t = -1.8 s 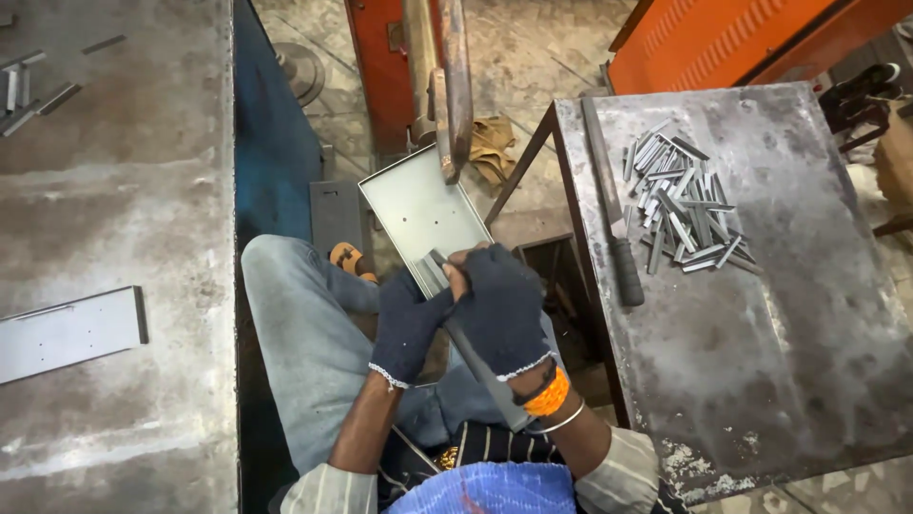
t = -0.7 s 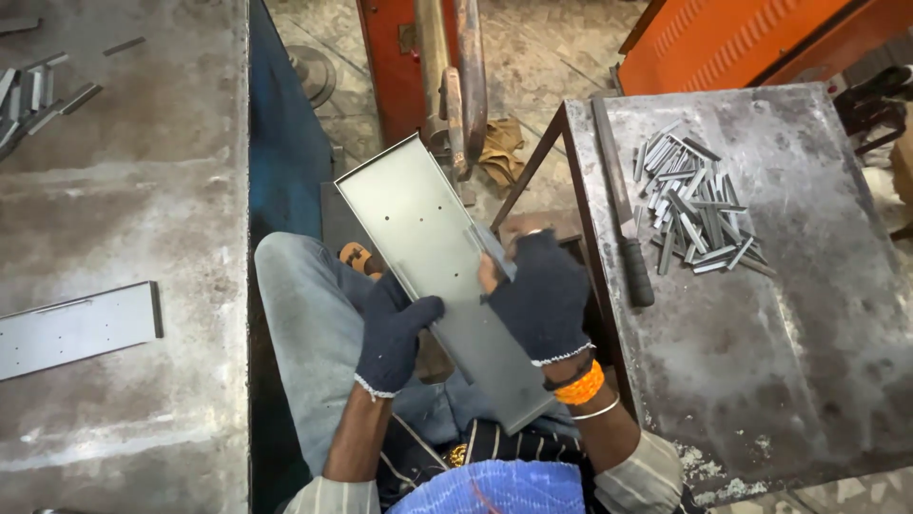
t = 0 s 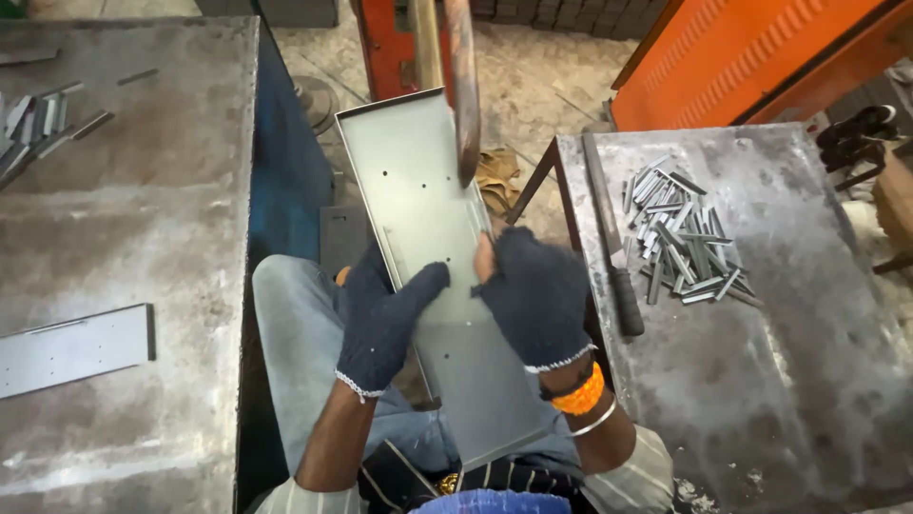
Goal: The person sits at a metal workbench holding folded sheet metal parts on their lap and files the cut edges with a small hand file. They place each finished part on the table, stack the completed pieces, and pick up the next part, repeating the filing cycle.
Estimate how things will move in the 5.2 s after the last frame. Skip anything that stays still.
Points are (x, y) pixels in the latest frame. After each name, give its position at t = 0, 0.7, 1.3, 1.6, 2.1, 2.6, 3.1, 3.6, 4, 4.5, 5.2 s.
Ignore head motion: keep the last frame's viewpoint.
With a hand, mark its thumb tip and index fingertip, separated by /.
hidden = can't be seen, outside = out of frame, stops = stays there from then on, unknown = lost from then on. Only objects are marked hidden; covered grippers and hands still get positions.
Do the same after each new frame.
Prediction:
folded sheet metal tray: (439, 278) (447, 280) (429, 224) (430, 218) (417, 239) (281, 337) outside outside stops
folded sheet metal tray: hidden hidden hidden (51, 340) (51, 340) (51, 340) (51, 340) (51, 340) (51, 340) (125, 338) (99, 305)
small flat metal file strip: hidden hidden hidden hidden hidden hidden (270, 423) (283, 397) (301, 383) (315, 379) (312, 344)
left hand: (440, 274)/(429, 243) (441, 272)/(433, 245) (425, 207)/(424, 180) (421, 197)/(424, 173) (415, 229)/(416, 203) (296, 316)/(281, 298) outside (161, 396)/(110, 391) (209, 338)/(164, 338) (155, 332)/(137, 280) (118, 301)/(111, 305)
right hand: (480, 242)/(493, 242) (480, 238)/(502, 260) (487, 255)/(497, 250) (485, 246)/(493, 243) (482, 277)/(492, 278) (355, 324)/(373, 319) (283, 437)/(309, 420) (301, 404)/(302, 394) (317, 391)/(318, 385) (331, 387)/(332, 384) (329, 354)/(327, 343)

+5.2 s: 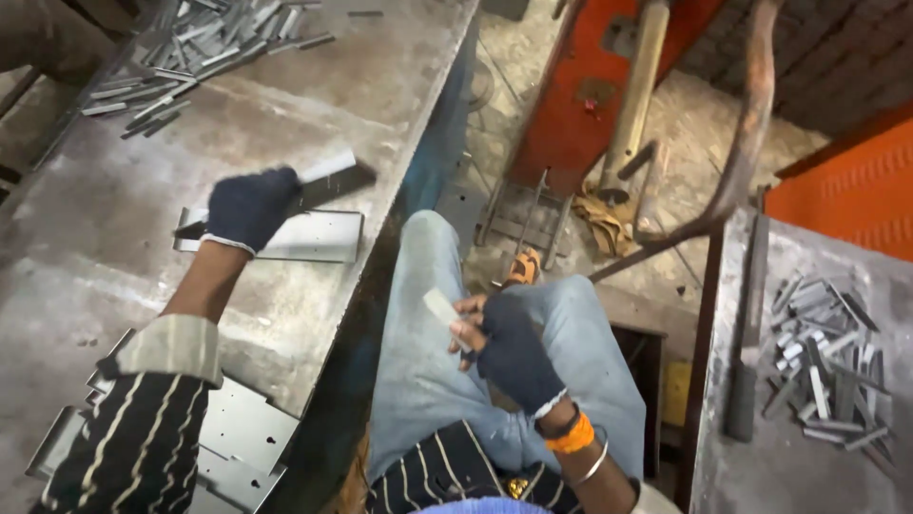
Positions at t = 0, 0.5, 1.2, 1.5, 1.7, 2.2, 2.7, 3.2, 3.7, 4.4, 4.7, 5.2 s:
folded sheet metal tray: (278, 193) (482, 263) (613, 350) (610, 346) (608, 345) (613, 346) (620, 351) (666, 343) (662, 334) (714, 322) (786, 322) (775, 332)
small flat metal file strip: (444, 308) (635, 327) (751, 348) (749, 346) (749, 347) (755, 349) (768, 353) (634, 324) hidden hidden hidden hidden
left hand: (294, 197)/(288, 198) (464, 241)/(463, 220) (584, 309)/(580, 291) (578, 307)/(574, 292) (571, 307)/(567, 291) (569, 309)/(565, 297) (563, 307)/(562, 294) (587, 323)/(587, 310) (578, 318)/(579, 310) (617, 316)/(602, 290) (640, 293)/(634, 270) (633, 301)/(631, 281)
right hand: (457, 325)/(454, 314) (635, 329)/(640, 343) (763, 342)/(784, 361) (761, 344)/(782, 355) (775, 359)/(790, 363) (776, 361)/(793, 368) (792, 348)/(807, 368) (621, 338)/(645, 321) (629, 332)/(636, 318) (667, 318)/(678, 332) (696, 297)/(707, 318) (690, 301)/(698, 324)

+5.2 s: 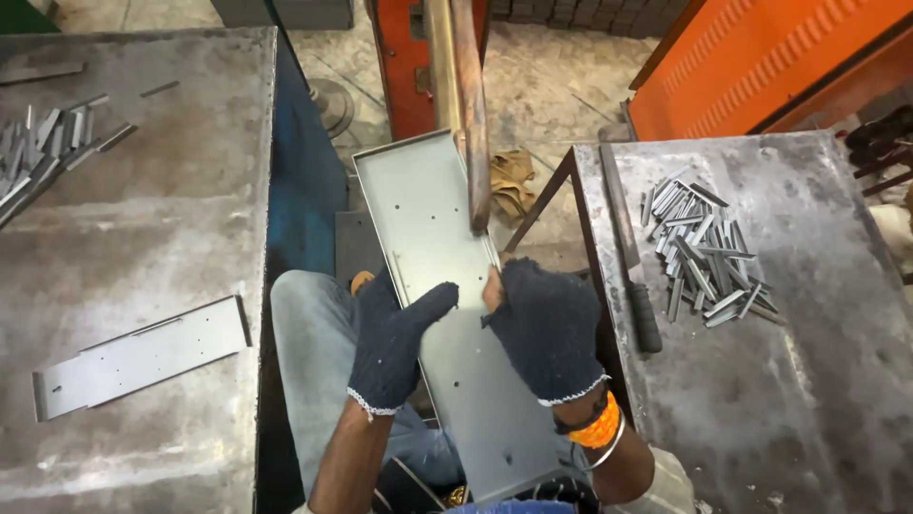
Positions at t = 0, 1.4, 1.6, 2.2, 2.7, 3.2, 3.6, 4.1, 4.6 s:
folded sheet metal tray: (454, 314) (429, 261) (379, 285) outside outside stops
folded sheet metal tray: (141, 357) (141, 357) (141, 357) (141, 357) (141, 357) (187, 356) (186, 370) (224, 361) (384, 338)
small flat metal file strip: hidden hidden hidden (276, 456) (297, 433) (317, 413) (314, 411) (331, 363) (522, 290)
left hand: (448, 292)/(448, 272) (416, 233)/(416, 214) (366, 268)/(359, 237) outside (162, 423)/(120, 415) (278, 348)/(233, 328) (251, 364)/(175, 341) (250, 358)/(182, 360) (382, 309)/(388, 297)
right hand: (489, 274)/(507, 290) (484, 290)/(494, 294) (414, 288)/(442, 297) (295, 466)/(312, 448) (314, 441)/(325, 425) (333, 421)/(349, 408) (328, 418)/(345, 411) (353, 375)/(352, 367) (528, 283)/(526, 275)

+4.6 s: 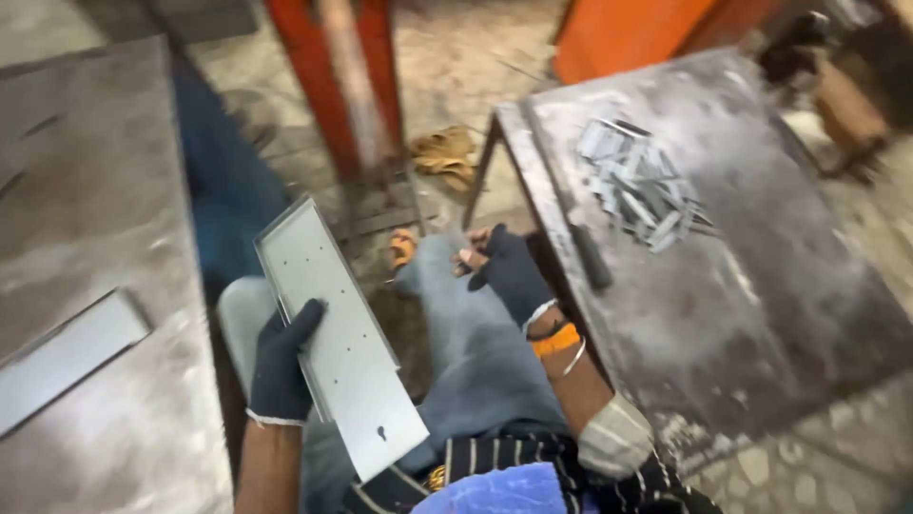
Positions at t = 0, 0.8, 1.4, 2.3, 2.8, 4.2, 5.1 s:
folded sheet metal tray: (340, 337) (405, 294) (343, 310) (339, 334) (345, 313) (344, 239) (333, 294)
small flat metal file strip: (462, 260) (407, 277) (351, 293) hidden hidden hidden hidden
left hand: (316, 310)/(323, 296) (379, 288)/(376, 275) (358, 307)/(357, 295) (338, 322)/(339, 306) (373, 305)/(351, 271) (346, 204)/(336, 166) (345, 272)/(334, 236)
right hand: (466, 252)/(463, 244) (468, 268)/(486, 261) (363, 299)/(368, 291) (381, 299)/(385, 288) (409, 278)/(431, 287) (424, 250)/(432, 239) (388, 272)/(429, 279)

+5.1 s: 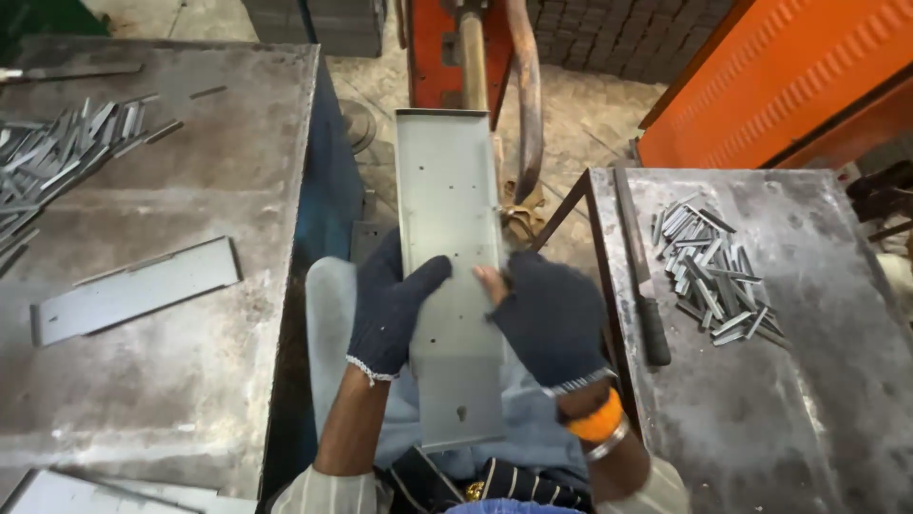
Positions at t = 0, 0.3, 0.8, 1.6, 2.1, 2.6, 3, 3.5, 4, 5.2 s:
folded sheet metal tray: (454, 278) (291, 373) outside (109, 498) stops
folded sheet metal tray: (135, 290) (135, 290) (135, 290) (135, 290) (198, 373) (216, 346) (230, 324) stops
folded sheet metal tray: hidden hidden hidden (121, 276) (201, 335) (201, 341) (179, 293) (433, 323) (461, 323) (459, 299)
small flat metal file strip: hidden hidden (218, 462) (280, 403) (299, 389) (308, 362) (386, 311) (656, 290) (688, 285) (470, 298)
left hand: (445, 267)/(440, 235) (269, 361)/(250, 346) outside (169, 304)/(149, 276) (262, 322)/(256, 322) (254, 341)/(195, 301) (166, 273)/(147, 267) (415, 292)/(422, 283) (446, 286)/(448, 279) (458, 310)/(458, 300)
right hand: (482, 277)/(514, 295) (362, 385)/(388, 384) (234, 468)/(247, 462) (294, 410)/(305, 407) (309, 393)/(317, 395) (319, 369)/(325, 370) (396, 321)/(392, 314) (638, 296)/(655, 301) (692, 294)/(698, 292) (477, 314)/(477, 300)

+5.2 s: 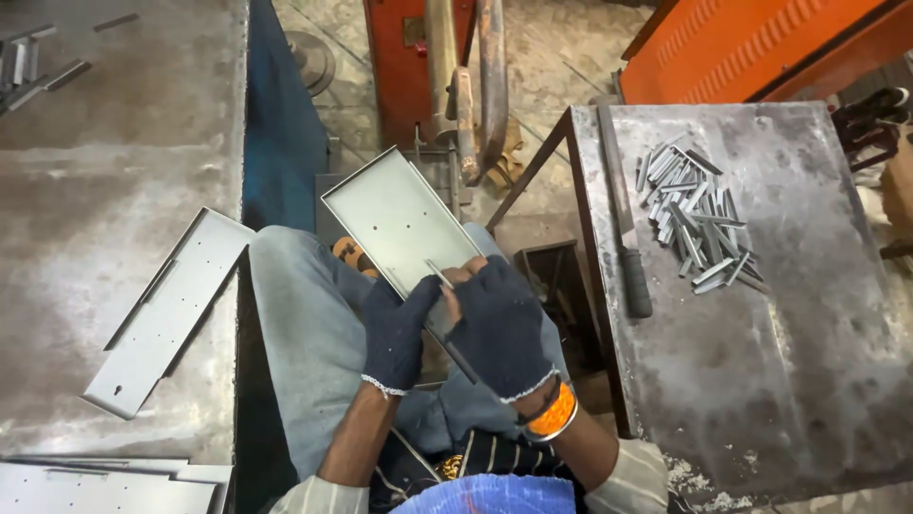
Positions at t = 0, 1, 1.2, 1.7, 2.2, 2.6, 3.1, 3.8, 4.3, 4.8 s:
folded sheet metal tray: (168, 311) (168, 311) (168, 311) (168, 311) (168, 311) (168, 311) (168, 311) (168, 311) (176, 315) (205, 315)
folded sheet metal tray: (428, 274) (445, 269) (453, 260) (466, 277) (448, 210) (444, 209) (439, 228) outside outside outside
small flat metal file strip: (439, 274) hidden hidden hidden hidden hidden hidden (160, 462) (190, 381) (286, 307)
left hand: (429, 284)/(429, 273) (445, 260)/(434, 233) (444, 242)/(435, 213) (451, 258)/(446, 232) (439, 181)/(437, 156) (435, 176)/(434, 145) (428, 219)/(429, 190) outside (185, 367)/(107, 354) (261, 305)/(199, 287)
right hand: (448, 291)/(447, 275) (489, 243)/(498, 233) (489, 226)/(503, 226) (498, 239)/(514, 248) (506, 231)/(518, 226) (498, 231)/(511, 228) (498, 246)/(515, 255) (180, 459)/(199, 443) (204, 385)/(216, 385) (297, 313)/(302, 317)

